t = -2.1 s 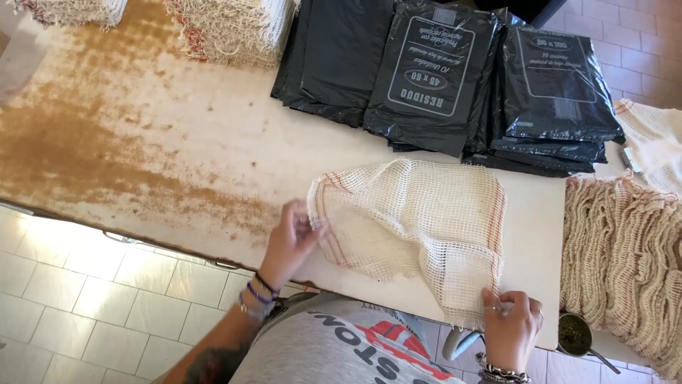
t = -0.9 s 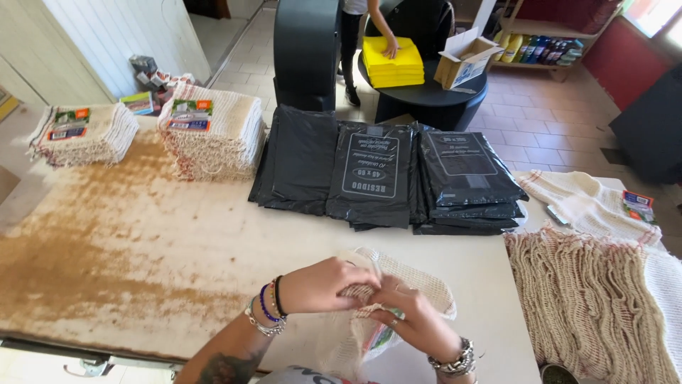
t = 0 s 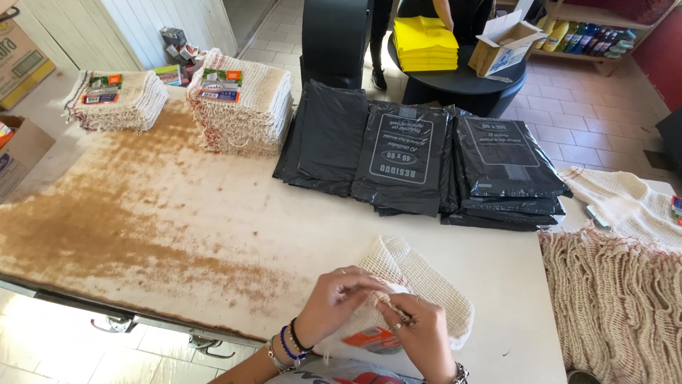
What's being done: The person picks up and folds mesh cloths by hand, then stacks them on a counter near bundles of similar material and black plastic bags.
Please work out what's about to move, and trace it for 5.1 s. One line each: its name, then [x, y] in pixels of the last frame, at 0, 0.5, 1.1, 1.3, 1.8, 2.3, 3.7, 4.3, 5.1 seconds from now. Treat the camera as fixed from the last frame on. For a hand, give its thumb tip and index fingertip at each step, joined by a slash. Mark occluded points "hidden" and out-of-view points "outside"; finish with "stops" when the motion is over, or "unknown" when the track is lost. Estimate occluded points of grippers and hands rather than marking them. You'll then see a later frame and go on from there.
cream mesh cloth with red stripes and label: [405, 293] [402, 286] [398, 285] [396, 281] [399, 279] [401, 280] stops
left hand: [375, 290]/[385, 289] [382, 299]/[384, 289] [382, 294]/[384, 283] [372, 286]/[388, 284] [377, 292]/[388, 284] [387, 302]/[387, 287] [389, 301]/[396, 296] [386, 288]/[391, 291] [381, 304]/[390, 287]
right hand: [379, 308]/[379, 301] [385, 298]/[383, 295] [391, 310]/[389, 303] [398, 306]/[389, 302] [396, 306]/[406, 302] [395, 302]/[399, 294] [389, 305]/[390, 306] [402, 304]/[414, 303] [405, 292]/[408, 293]

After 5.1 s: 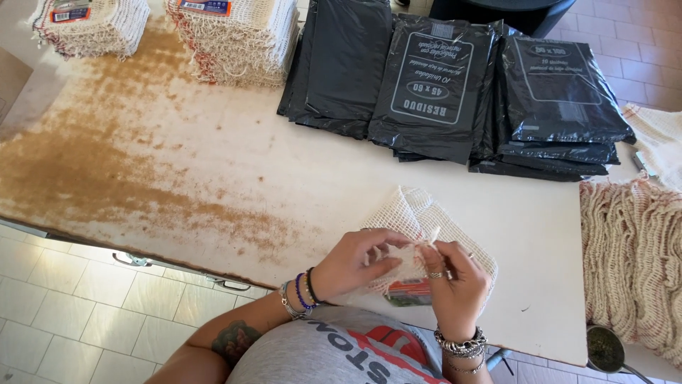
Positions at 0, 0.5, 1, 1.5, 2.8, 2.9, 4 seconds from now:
cream mesh cloth with red stripes and label: [426, 240] [443, 226] [360, 195] [282, 128] [398, 244] [400, 241] [394, 240]
left hand: [399, 261]/[409, 243] [365, 234]/[372, 230] [274, 158]/[260, 143] [231, 146]/[196, 171] [339, 187]/[352, 185] [339, 190]/[354, 183] [345, 195]/[344, 187]
right hand: [426, 250]/[428, 250] [525, 198]/[523, 205] [488, 143]/[476, 149] [382, 83]/[358, 77] [354, 196]/[355, 186] [353, 197]/[354, 189] [348, 209]/[348, 202]

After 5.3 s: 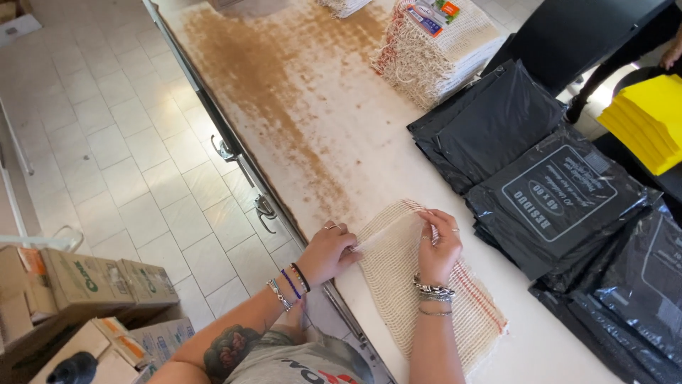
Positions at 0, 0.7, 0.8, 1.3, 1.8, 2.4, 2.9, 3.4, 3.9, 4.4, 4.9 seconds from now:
cream mesh cloth with red stripes and label: [426, 288] [416, 290] [417, 290] [422, 281] [418, 288] [414, 287] [410, 281] [423, 281] [410, 273] [415, 267] [412, 273]
left hand: [359, 259]/[350, 249] [398, 210]/[402, 202] [402, 207]/[406, 205] [400, 208]/[404, 202] [404, 197]/[406, 192] [405, 195]/[411, 200] [404, 196]/[405, 191] [384, 194]/[398, 207] [380, 243]/[384, 242] [430, 219]/[427, 217] [424, 227]/[426, 218]
right hand: [429, 223]/[421, 214] [402, 243]/[400, 209] [403, 240]/[399, 207] [399, 244]/[400, 204] [376, 226]/[397, 205] [377, 232]/[396, 212] [444, 318]/[481, 317] [348, 269]/[353, 262] [413, 333]/[422, 327] [465, 310]/[467, 297] [453, 301]/[467, 306]

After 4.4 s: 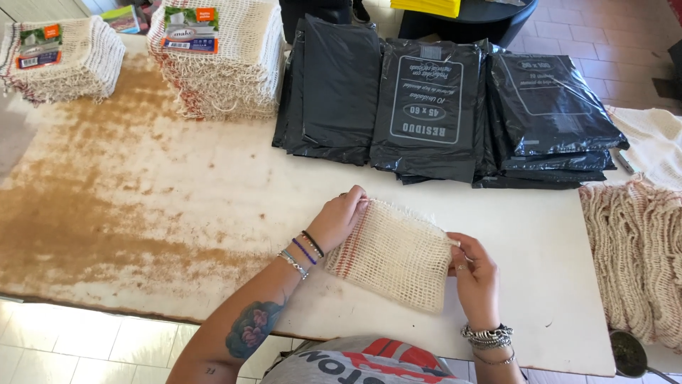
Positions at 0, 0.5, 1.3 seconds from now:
cream mesh cloth with red stripes and label: [392, 254] [393, 255] [375, 236]
left hand: [366, 205]/[362, 204] [367, 212]/[361, 203] [324, 253]/[313, 251]
right hand: [456, 249]/[448, 237] [439, 245]/[450, 237] [420, 265]/[427, 259]

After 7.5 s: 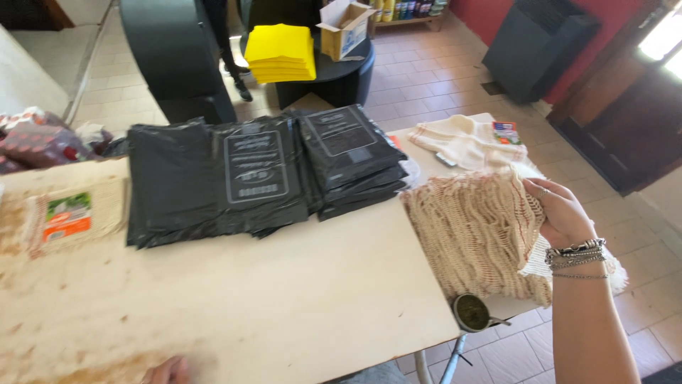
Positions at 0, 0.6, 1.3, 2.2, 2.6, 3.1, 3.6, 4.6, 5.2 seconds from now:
cream mesh cloth with red stripes and label: [533, 219] [269, 311] [269, 310] [265, 316] [234, 312] [217, 295] [243, 294] [265, 279] [287, 241]
left hand: [182, 364]/[179, 355] [187, 369]/[188, 353] outside/[175, 348] [227, 320]/[228, 302] [247, 264]/[231, 241] [204, 249]/[186, 257] [233, 250]/[241, 230] [257, 255]/[239, 217] [255, 294]/[234, 280]
right hand: [524, 184]/[518, 183] [224, 342]/[216, 325] [375, 334]/[384, 323] [338, 330]/[331, 324] [254, 273]/[255, 266] [257, 245]/[259, 240] [263, 233]/[266, 230] [264, 220]/[274, 229] [329, 179]/[330, 195]

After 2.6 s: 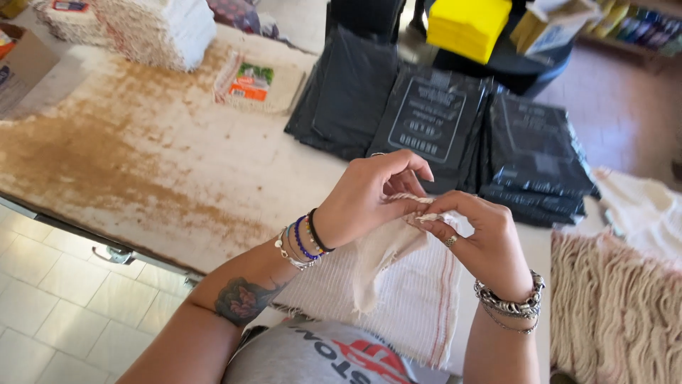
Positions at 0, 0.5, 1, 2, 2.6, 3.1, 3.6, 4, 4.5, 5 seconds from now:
cream mesh cloth with red stripes and label: [389, 245] [397, 222] [420, 236] [431, 233] [475, 211] [466, 166] [447, 136] [460, 168] [468, 195] [414, 180]
left hand: [431, 210]/[431, 180] [423, 173]/[396, 171] [456, 191]/[463, 176] [447, 207]/[459, 161] [409, 240]/[407, 217] [445, 100]/[429, 76] [388, 37]/[392, 5] [409, 108]/[377, 78] [527, 138]/[515, 131] [479, 119]/[476, 113]
right hand: [422, 221]/[427, 216] [455, 198]/[459, 195] [465, 191]/[470, 189] [455, 177]/[454, 191] [572, 175]/[547, 191] [623, 81]/[619, 98] [566, 84]/[564, 92] [546, 91]/[545, 101] [535, 134]/[555, 117] [449, 222]/[452, 218]

